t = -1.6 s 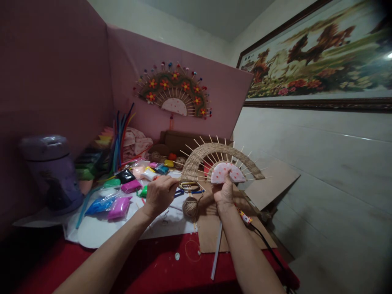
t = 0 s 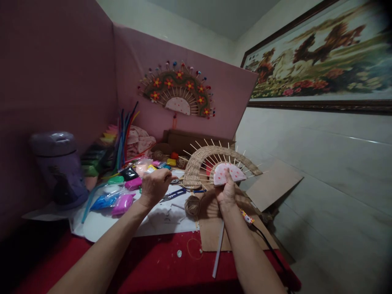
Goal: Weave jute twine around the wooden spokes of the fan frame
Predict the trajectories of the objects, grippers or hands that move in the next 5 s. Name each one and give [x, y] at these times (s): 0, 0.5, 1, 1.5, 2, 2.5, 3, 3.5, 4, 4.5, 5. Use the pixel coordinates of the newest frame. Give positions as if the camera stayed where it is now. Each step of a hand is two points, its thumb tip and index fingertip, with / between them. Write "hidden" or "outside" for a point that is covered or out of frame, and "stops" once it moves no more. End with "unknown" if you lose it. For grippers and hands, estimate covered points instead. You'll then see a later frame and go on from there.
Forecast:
jute-woven fan frame with wooden spokes and pink hub: [221, 163] [216, 163] [215, 164] [216, 165] [217, 165] [217, 165] [215, 164] [213, 165] [210, 167] [207, 169] [205, 169]
left hand: [173, 175]/[171, 178] [180, 179]/[180, 181] [181, 185]/[184, 183] [185, 184]/[186, 185] [184, 180]/[189, 185] [186, 180]/[187, 185] [185, 179]/[183, 183] [177, 177]/[179, 178] [172, 172]/[172, 174] [171, 172]/[170, 175] [170, 173]/[167, 176]
right hand: [226, 169]/[226, 168] [224, 169]/[222, 168] [225, 169]/[222, 168] [227, 170]/[224, 170] [228, 170]/[224, 169] [228, 169]/[224, 169] [223, 170]/[222, 168] [221, 171]/[221, 168] [217, 172]/[217, 169] [213, 172]/[213, 170] [213, 174]/[214, 171]

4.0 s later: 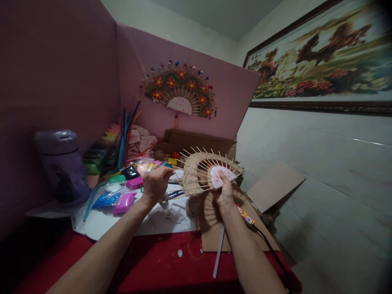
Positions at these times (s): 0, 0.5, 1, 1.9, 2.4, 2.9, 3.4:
jute-woven fan frame with wooden spokes and pink hub: [211, 167] [208, 169] [206, 169] [206, 169] [205, 169] [205, 169] [202, 172]
right hand: [219, 172]/[218, 169] [215, 172]/[214, 170] [214, 174]/[215, 171] [214, 173]/[214, 171] [214, 174]/[213, 171] [213, 174]/[212, 170] [210, 175]/[210, 172]

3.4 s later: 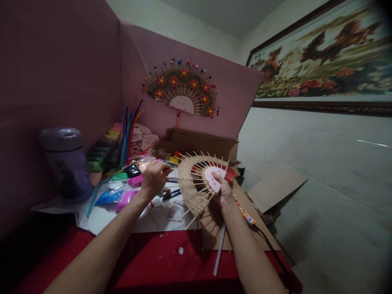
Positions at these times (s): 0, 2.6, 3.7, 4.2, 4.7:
jute-woven fan frame with wooden spokes and pink hub: [203, 171] [205, 170] [220, 163] [189, 187] [186, 191]
left hand: [172, 169]/[170, 170] [178, 174]/[176, 175] [200, 181]/[206, 188] [171, 164]/[177, 166] [175, 170]/[178, 171]
right hand: [211, 174]/[211, 171] [215, 174]/[212, 168] [202, 177]/[204, 175] unknown

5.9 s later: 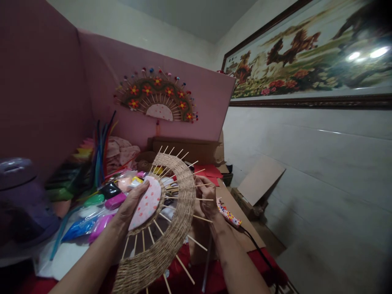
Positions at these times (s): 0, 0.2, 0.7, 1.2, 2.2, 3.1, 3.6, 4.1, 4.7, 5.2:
jute-woven fan frame with wooden spokes and pink hub: [162, 204] [160, 204] [158, 203] [157, 203] [157, 202] [161, 206] [165, 208] [166, 212] stops
left hand: [150, 184]/[155, 185] [149, 183]/[152, 183] [145, 182]/[149, 183] [145, 182]/[148, 180] [144, 184]/[149, 182] [147, 190]/[149, 186] [150, 192]/[149, 190] [152, 191]/[150, 185] [191, 181]/[192, 182] [192, 183]/[191, 182]
right hand: [196, 179]/[193, 179] [196, 179]/[194, 178] [204, 176]/[203, 181] [208, 176]/[208, 182] [194, 183]/[192, 182] [190, 187]/[188, 185] [200, 182]/[199, 183] [199, 179]/[198, 182] [195, 183]/[193, 183] [196, 182]/[194, 183]

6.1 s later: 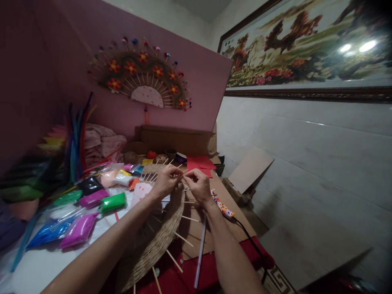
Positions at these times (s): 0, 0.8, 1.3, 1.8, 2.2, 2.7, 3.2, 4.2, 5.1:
left hand: [183, 175]/[183, 175] [184, 176]/[183, 177] [182, 177]/[184, 178] [180, 176]/[183, 177] [180, 178]/[182, 178] [179, 179]/[183, 179] [180, 178]/[183, 179] [185, 172]/[182, 178] [182, 180]/[181, 186]

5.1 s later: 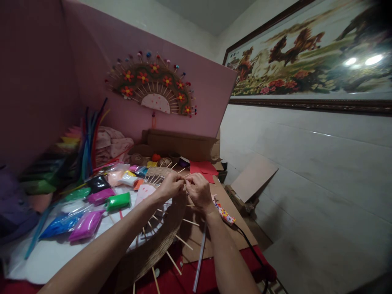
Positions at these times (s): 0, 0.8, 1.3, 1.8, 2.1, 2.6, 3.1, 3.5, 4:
right hand: [187, 181]/[185, 183] [187, 180]/[185, 183] [188, 180]/[186, 183] [199, 175]/[195, 179] [190, 177]/[190, 181] [187, 180]/[185, 183] [201, 173]/[200, 175] [189, 178]/[189, 179] [188, 180]/[186, 182]

